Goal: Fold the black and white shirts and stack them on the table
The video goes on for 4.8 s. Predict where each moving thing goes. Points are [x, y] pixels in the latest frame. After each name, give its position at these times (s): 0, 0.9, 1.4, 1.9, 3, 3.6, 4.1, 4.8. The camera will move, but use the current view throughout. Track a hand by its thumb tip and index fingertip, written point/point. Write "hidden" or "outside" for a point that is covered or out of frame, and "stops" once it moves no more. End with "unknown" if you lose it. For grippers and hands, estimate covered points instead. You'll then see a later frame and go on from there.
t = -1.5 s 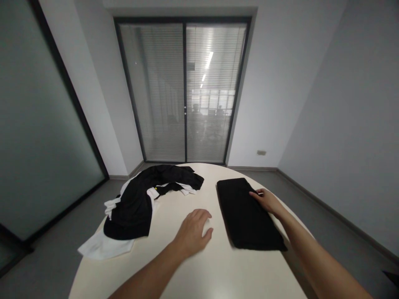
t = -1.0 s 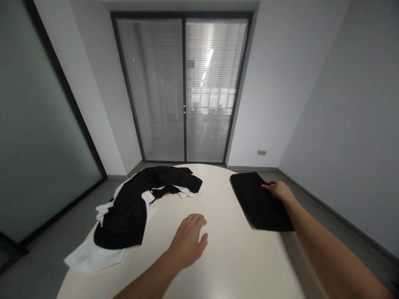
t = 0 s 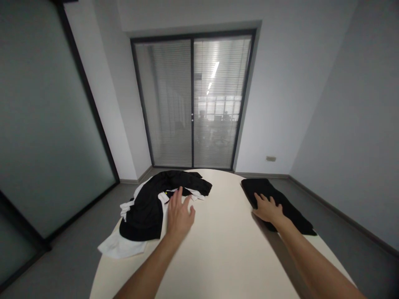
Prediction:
black Nike T-shirt: [157, 187] [161, 184] [187, 190] [210, 220] [222, 238] [220, 240] [220, 240] [227, 227]
left hand: [189, 208]/[190, 197] [151, 193]/[147, 190] [196, 209]/[199, 208] [238, 256]/[243, 257] [182, 205]/[181, 205] [181, 203]/[176, 197] [179, 205]/[181, 197] [188, 182]/[184, 166]
right hand: [257, 208]/[256, 193] [254, 214]/[247, 199] [247, 212]/[241, 200] [225, 224]/[219, 217] [247, 219]/[244, 215] [248, 210]/[249, 203] [254, 215]/[254, 216] [261, 179]/[263, 181]

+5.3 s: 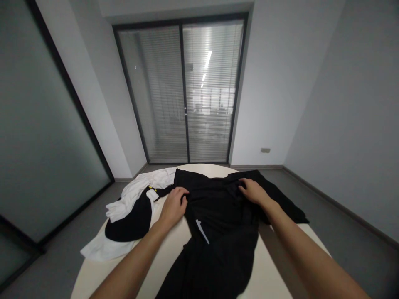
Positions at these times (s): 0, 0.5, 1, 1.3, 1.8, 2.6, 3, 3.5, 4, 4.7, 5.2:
black Nike T-shirt: [218, 228] [214, 230] [210, 217] [209, 218] [211, 212] [215, 208] [216, 211] [215, 225] [217, 239] [217, 235] [217, 236]
left hand: [184, 198]/[189, 192] [194, 226]/[199, 227] [163, 203]/[168, 199] [180, 221]/[184, 217] [171, 209]/[173, 208] [170, 210]/[180, 195] [173, 205]/[174, 204] [165, 218]/[165, 223] [194, 297]/[208, 261] [219, 294]/[221, 289] [217, 264]/[218, 271]
right hand: [241, 187]/[240, 180] [235, 249]/[223, 242] [256, 212]/[251, 209] [236, 234]/[226, 225] [252, 202]/[247, 197] [253, 205]/[249, 201] [264, 214]/[259, 212] [274, 222]/[271, 228] [257, 231]/[255, 232] [248, 256]/[243, 251] [247, 253]/[243, 249]

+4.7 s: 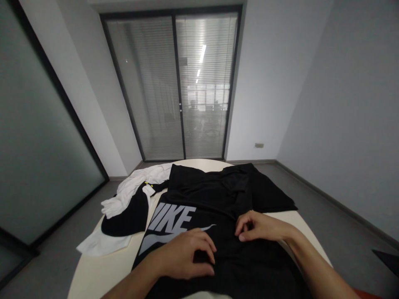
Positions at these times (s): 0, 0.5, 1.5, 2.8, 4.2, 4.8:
black Nike T-shirt: [212, 224] [212, 225] [211, 229] [219, 232] [212, 224] [213, 229]
left hand: [214, 276]/[216, 272] [213, 250]/[213, 257] outside [201, 204]/[205, 197] [170, 186]/[163, 178] [177, 199]/[179, 188]
right hand: [241, 241]/[237, 237] [240, 239]/[237, 236] [243, 213]/[240, 200] [252, 180]/[254, 181] [239, 174]/[246, 170] [235, 179]/[235, 176]

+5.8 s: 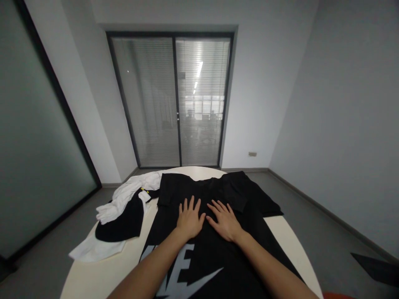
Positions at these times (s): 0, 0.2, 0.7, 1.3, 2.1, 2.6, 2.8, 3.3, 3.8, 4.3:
black Nike T-shirt: [209, 241] [209, 241] [209, 241] [210, 241] [204, 235] [203, 238] [203, 238] [204, 237] [204, 228] [204, 242]
left hand: [204, 214]/[200, 200] [202, 216]/[197, 203] [208, 209]/[205, 199] [221, 220]/[221, 207] [207, 203]/[208, 198] [208, 206]/[210, 196] [206, 202]/[210, 194] [212, 206]/[211, 200] [210, 198]/[211, 195] [219, 226]/[232, 219]
right hand: [207, 216]/[207, 205] [208, 216]/[207, 205] [211, 212]/[209, 207] [235, 186]/[237, 188] [224, 190]/[219, 182] [217, 211]/[220, 205] [213, 206]/[215, 205] [220, 210]/[212, 202] [214, 202]/[211, 194] [226, 203]/[214, 199]

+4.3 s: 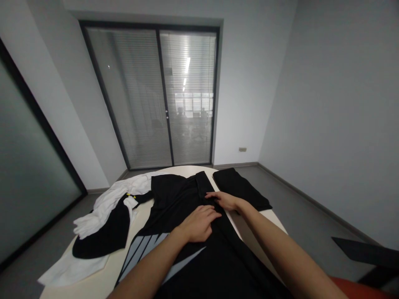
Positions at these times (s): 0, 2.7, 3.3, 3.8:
black Nike T-shirt: [196, 245] [188, 239] [187, 237] [186, 234]
left hand: [210, 226]/[223, 218] [233, 285]/[238, 282] [158, 207]/[160, 200] [163, 208]/[166, 204]
right hand: [217, 202]/[205, 198] [202, 205]/[203, 199] [195, 194]/[199, 195] [171, 185]/[175, 179]

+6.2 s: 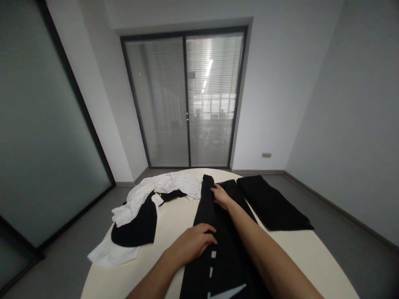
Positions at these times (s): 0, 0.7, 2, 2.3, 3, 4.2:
black Nike T-shirt: [223, 238] [222, 231] [231, 232] [231, 235] stops
left hand: [208, 243]/[217, 247] [221, 251]/[227, 242] [225, 253]/[232, 243] [226, 253]/[227, 254] [238, 272]/[244, 273] outside/[260, 290]
right hand: [208, 187]/[207, 185] [209, 183]/[209, 177] [214, 198]/[219, 192] [216, 199]/[219, 201] [219, 202]/[226, 205] [222, 206]/[220, 198]

